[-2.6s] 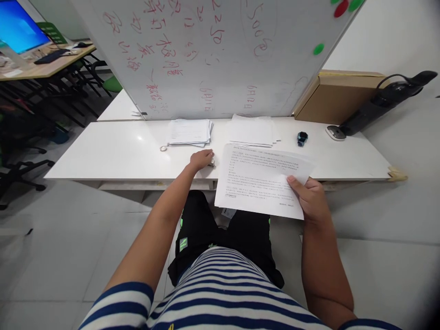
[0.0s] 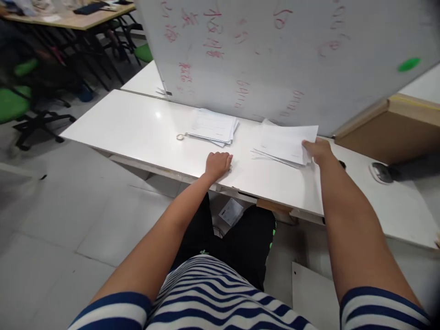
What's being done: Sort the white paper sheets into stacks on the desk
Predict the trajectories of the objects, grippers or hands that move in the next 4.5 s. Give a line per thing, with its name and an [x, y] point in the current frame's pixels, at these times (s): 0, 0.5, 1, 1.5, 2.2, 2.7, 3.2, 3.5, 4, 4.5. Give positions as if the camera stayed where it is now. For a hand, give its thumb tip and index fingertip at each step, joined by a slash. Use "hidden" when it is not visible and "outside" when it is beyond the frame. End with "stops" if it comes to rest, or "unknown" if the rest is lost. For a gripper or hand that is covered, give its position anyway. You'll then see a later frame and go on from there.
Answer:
white printed paper set: [284, 158] [283, 142] stops
white paper sheet: [212, 126] [212, 126] [212, 126] [212, 126] [217, 126] [227, 131] [262, 199] [270, 216] [258, 220] [258, 219]
white printed paper sheet: hidden hidden hidden hidden hidden hidden [214, 126] [214, 126] [214, 126] [231, 127]
left hand: [230, 156]/[227, 160] [229, 156]/[227, 150] [221, 147]/[215, 135] [212, 142]/[212, 136] [213, 132]/[208, 136] [226, 153]/[221, 154] [254, 219]/[250, 216] [240, 166]/[238, 160] [216, 143]/[216, 137] [224, 139]/[223, 139]

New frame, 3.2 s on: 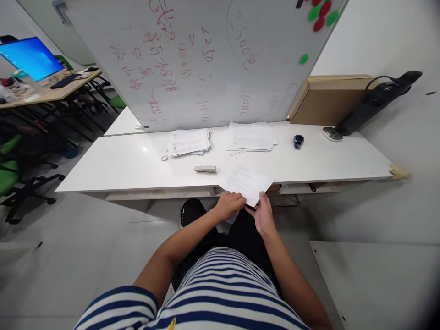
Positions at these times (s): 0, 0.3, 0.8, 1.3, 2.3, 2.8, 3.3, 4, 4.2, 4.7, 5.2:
white paper sheet: [246, 185] [258, 198] [250, 205] [250, 204] [222, 193] [224, 191] [221, 188] [221, 189] hidden hidden hidden
white printed paper sheet: [190, 141] [190, 141] [190, 141] [201, 137] [252, 200] [254, 199] [250, 196] [251, 198] [261, 196] [251, 173] [244, 175]
pale blue form with red stamp: hidden hidden hidden [190, 140] [190, 140] [189, 139] [186, 140] [191, 136] [234, 171] [257, 194] [260, 198]
left hand: [245, 205]/[242, 204] [218, 164]/[217, 161] [198, 154]/[197, 149] [198, 147]/[199, 147] [194, 156]/[193, 149] [188, 155]/[190, 155] [185, 155]/[189, 150] [193, 150]/[190, 153] [233, 188]/[234, 189] [250, 211]/[256, 202] [259, 223]/[260, 205]
right hand: [261, 195]/[258, 191] [264, 212]/[265, 208] [260, 218]/[260, 214] [263, 211]/[262, 207] [262, 210]/[262, 209] [267, 209]/[266, 208] [261, 204]/[262, 204] [262, 204]/[262, 204] [263, 204]/[262, 204] [266, 214]/[264, 208] unknown

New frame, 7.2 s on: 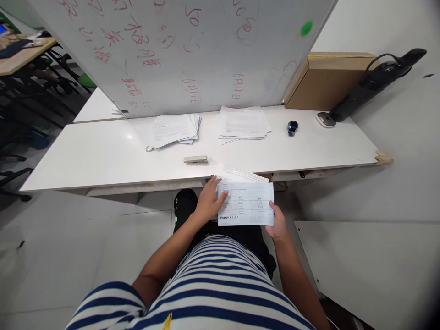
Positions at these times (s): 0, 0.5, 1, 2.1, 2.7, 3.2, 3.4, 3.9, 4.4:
pale blue form with red stamp: [245, 204] [237, 206] [240, 202] [230, 163] [228, 159] [226, 159] [226, 161] [239, 189] [223, 180]
left hand: [225, 192]/[221, 179] [224, 200]/[224, 199] [216, 199]/[223, 191] [211, 165]/[211, 163] [211, 162]/[212, 160] [211, 162]/[212, 163] [211, 165]/[213, 165] [199, 151]/[198, 146] [201, 152]/[200, 144]
right hand: [269, 201]/[261, 196] [257, 205]/[256, 201] [262, 197]/[259, 191] [243, 162]/[245, 158] [240, 161]/[241, 157] [236, 162]/[235, 159] [238, 167]/[237, 164] [247, 200]/[249, 200] [234, 189]/[235, 187]

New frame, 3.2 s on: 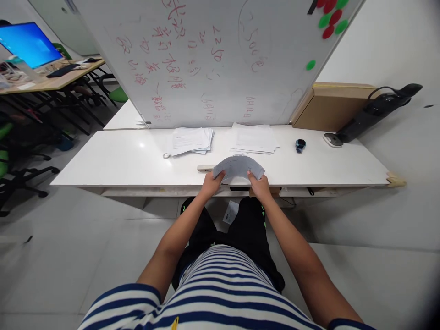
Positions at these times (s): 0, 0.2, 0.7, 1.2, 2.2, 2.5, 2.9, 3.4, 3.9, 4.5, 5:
pale blue form with red stamp: [238, 169] [238, 170] [249, 199] [234, 189] [233, 189] [248, 193] [257, 199] [247, 202] [245, 199] [255, 137] [254, 139]
left hand: [224, 171]/[225, 171] [224, 173]/[225, 173] [213, 160]/[213, 156] [215, 161]/[214, 154] [215, 161]/[216, 158] [214, 159]/[215, 158] [214, 161]/[215, 164] [214, 161]/[214, 165] [213, 161]/[214, 165] [213, 160]/[211, 166] [212, 162]/[211, 169]
right hand: [247, 172]/[246, 170] [249, 177]/[248, 175] [257, 210]/[258, 211] [244, 198]/[245, 197] [244, 197]/[245, 196] [259, 201]/[259, 199] [268, 208]/[265, 202] [260, 210]/[257, 204] [258, 208]/[256, 203] [265, 141]/[271, 139] [256, 160]/[267, 151]

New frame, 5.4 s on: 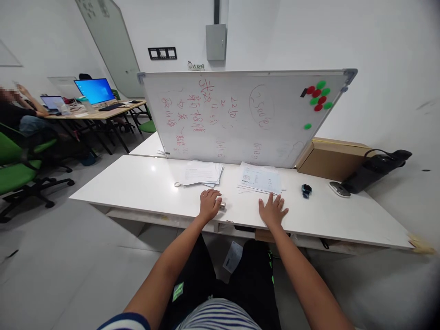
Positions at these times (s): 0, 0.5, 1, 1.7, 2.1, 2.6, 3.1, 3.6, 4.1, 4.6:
left hand: [220, 198]/[221, 196] [221, 198]/[221, 200] [220, 198]/[220, 198] [194, 184]/[195, 175] [196, 183]/[197, 182] [196, 185]/[195, 182] [196, 185]/[195, 176] [195, 184]/[194, 181] [196, 185]/[194, 182] [192, 176]/[191, 180]

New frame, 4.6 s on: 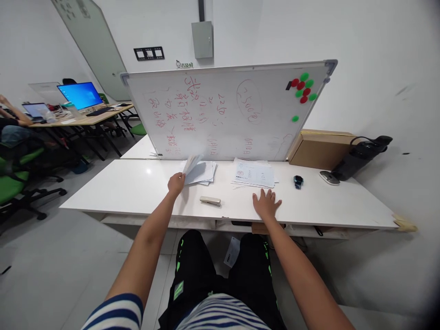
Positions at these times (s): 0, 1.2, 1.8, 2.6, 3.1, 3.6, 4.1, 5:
bunch of white printed sheets: [192, 167] [247, 202] [250, 208] [245, 220] [243, 224] [241, 218] [235, 197] [228, 194]
left hand: [185, 176]/[186, 180] [246, 215]/[246, 221] [248, 221]/[248, 219] [220, 224]/[221, 228] [227, 228]/[230, 230] [222, 220]/[225, 225] [215, 203]/[217, 202] [210, 200]/[210, 196]
right hand: [257, 195]/[264, 190] [248, 225]/[244, 214] [252, 227]/[245, 226] [239, 238]/[232, 237] [260, 235]/[258, 231] [262, 225]/[267, 215] [255, 203]/[261, 193] [249, 198]/[248, 192]

